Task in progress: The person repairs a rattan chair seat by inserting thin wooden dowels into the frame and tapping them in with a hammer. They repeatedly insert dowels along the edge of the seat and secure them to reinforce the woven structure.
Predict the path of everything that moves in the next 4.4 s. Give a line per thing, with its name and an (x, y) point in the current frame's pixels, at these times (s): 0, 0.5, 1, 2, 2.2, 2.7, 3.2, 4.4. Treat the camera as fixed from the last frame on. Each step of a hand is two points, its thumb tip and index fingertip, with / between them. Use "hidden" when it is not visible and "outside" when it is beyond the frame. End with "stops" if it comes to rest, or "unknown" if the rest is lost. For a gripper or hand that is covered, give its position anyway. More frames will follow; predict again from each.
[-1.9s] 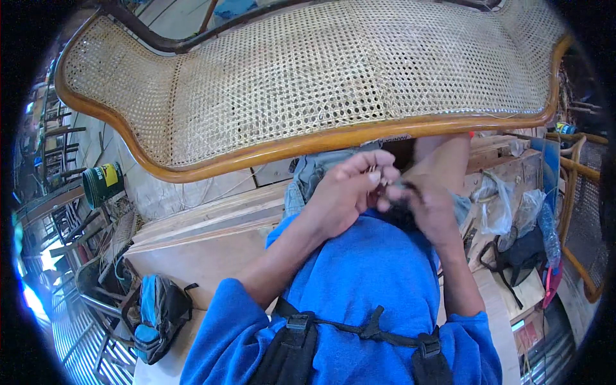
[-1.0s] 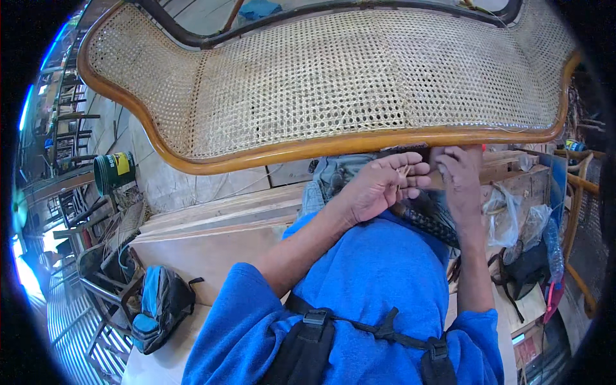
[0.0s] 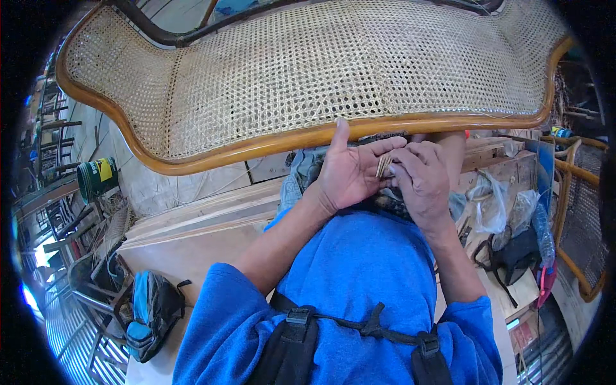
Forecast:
left hand: (338, 121)/(405, 143) (354, 121)/(409, 145) (397, 151)/(411, 157) (400, 161)/(404, 160) (410, 168)/(412, 171) (435, 144)/(425, 150) (449, 113)/(441, 111) (452, 114)/(446, 109)
right hand: (396, 170)/(397, 156) (390, 172)/(391, 160) (408, 154)/(402, 153) (415, 169)/(413, 166) (420, 172)/(416, 168) (446, 157)/(443, 153) (440, 124)/(440, 115) (435, 116)/(435, 107)

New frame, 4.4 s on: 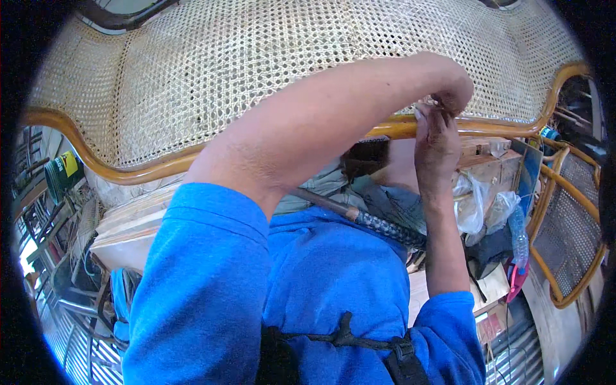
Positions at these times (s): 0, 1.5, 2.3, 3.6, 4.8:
hammer with black wrapped handle: (358, 216) (358, 216) (444, 196) (446, 186) hidden
left hand: (442, 111)/(434, 105) (447, 117)/(439, 111) (431, 111)/(429, 108) (434, 121)/(432, 111) (336, 64)/(346, 72)
right hand: (423, 115)/(424, 106) (412, 139)/(418, 121) (435, 206)/(440, 200) (429, 185)/(438, 182) (341, 164)/(343, 152)

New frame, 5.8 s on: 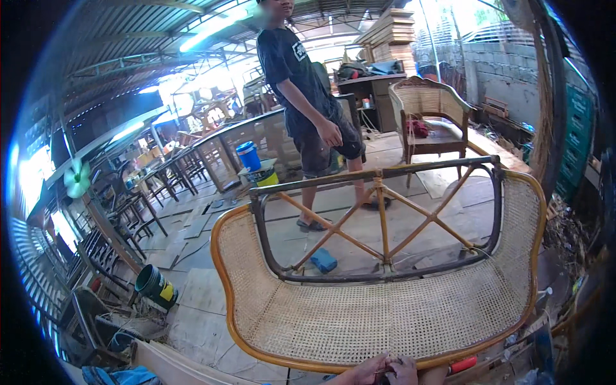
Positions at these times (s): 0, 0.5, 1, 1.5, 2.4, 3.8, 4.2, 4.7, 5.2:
left hand: (385, 376)/(393, 369) (385, 378)/(392, 371) (390, 369)/(396, 370) (392, 359)/(395, 367) (390, 363)/(396, 367) (406, 368)/(403, 376) (414, 376)/(415, 380) outside outside
right hand: (387, 374)/(391, 364) (388, 372)/(390, 368) (395, 364)/(398, 363) (396, 364)/(397, 362) (407, 360)/(408, 357) (416, 370)/(414, 370) (436, 377)/(436, 375) outside outside

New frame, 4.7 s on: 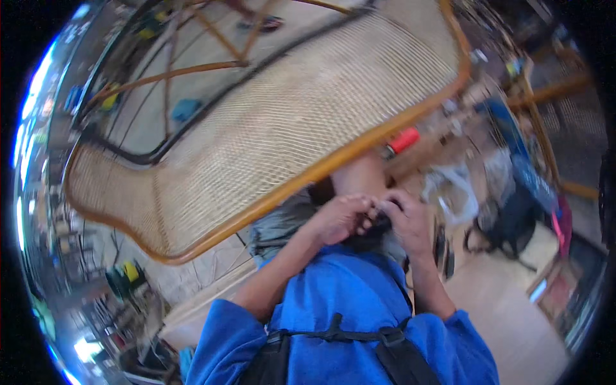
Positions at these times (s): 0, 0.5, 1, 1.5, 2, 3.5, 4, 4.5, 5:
metal cutting pliers: hidden hidden hidden hidden hidden hidden (408, 169) (396, 174) (394, 187)
left hand: (370, 204)/(375, 206) (357, 203)/(359, 208) (359, 189)/(356, 195) (362, 193)/(358, 199) (357, 189)/(351, 196) (381, 186)/(380, 196) (369, 163)/(371, 167) (376, 157)/(373, 157) (383, 171)/(379, 170)
right hand: (382, 205)/(380, 205) (387, 198)/(388, 192) (412, 236)/(419, 230) (411, 230)/(416, 226) (409, 228)/(414, 225) (420, 207)/(417, 202) (397, 181)/(393, 180) (389, 174)/(387, 188) (387, 192)/(385, 189)

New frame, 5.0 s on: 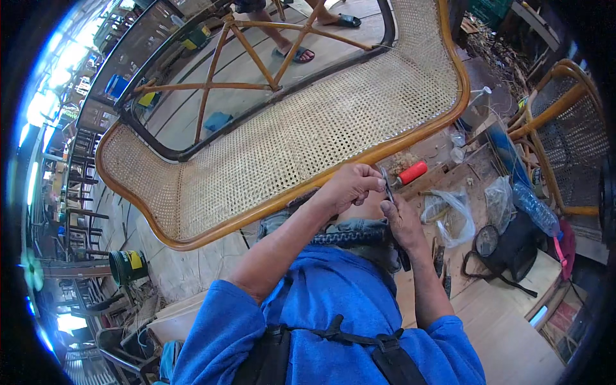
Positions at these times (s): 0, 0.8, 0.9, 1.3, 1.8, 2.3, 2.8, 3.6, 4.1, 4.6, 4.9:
metal cutting pliers: (391, 197) (420, 256) (411, 268) stops
left hand: (382, 183)/(380, 183) (383, 190)/(382, 195) (385, 204)/(385, 208) (395, 217)/(395, 217) (388, 202)/(382, 203) (383, 171)/(376, 172) (373, 149)/(369, 145) (372, 151)/(373, 148) (375, 157)/(376, 150) (375, 156)/(381, 153) (376, 156)/(383, 153)
right hand: (384, 201)/(386, 204) (417, 249)/(421, 251) (418, 248)/(421, 245) (405, 216)/(404, 214) (399, 214)/(396, 212) (417, 180)/(413, 182) (387, 179)/(385, 179) (350, 163)/(352, 159) (345, 165)/(346, 161) (353, 164)/(353, 162) (363, 170)/(363, 167)

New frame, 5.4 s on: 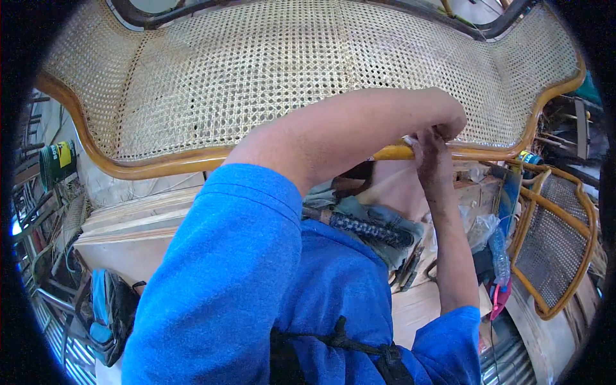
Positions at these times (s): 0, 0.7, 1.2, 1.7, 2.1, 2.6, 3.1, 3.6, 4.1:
bunch of thin wooden dowels: hidden hidden hidden hidden hidden hidden (380, 108) (411, 121) (421, 133)
hammer with black wrapped handle: (341, 221) (341, 221) (406, 234) (423, 212) (418, 213) (351, 239) stops
left hand: (434, 135)/(435, 135) (429, 136)/(427, 131) (426, 144)/(427, 136) (430, 148)/(427, 140) (428, 147)/(424, 139) (391, 27)/(396, 60) (363, 56)/(394, 81) (361, 50)/(444, 89) (371, 64)/(447, 110)
right hand: (412, 141)/(411, 132) (407, 145)/(407, 137) (401, 254)/(403, 245) (417, 223)/(422, 216) (409, 223)/(417, 217) (429, 287)/(458, 240) (506, 383)/(543, 372) (460, 170)/(460, 161) (420, 152)/(425, 135)

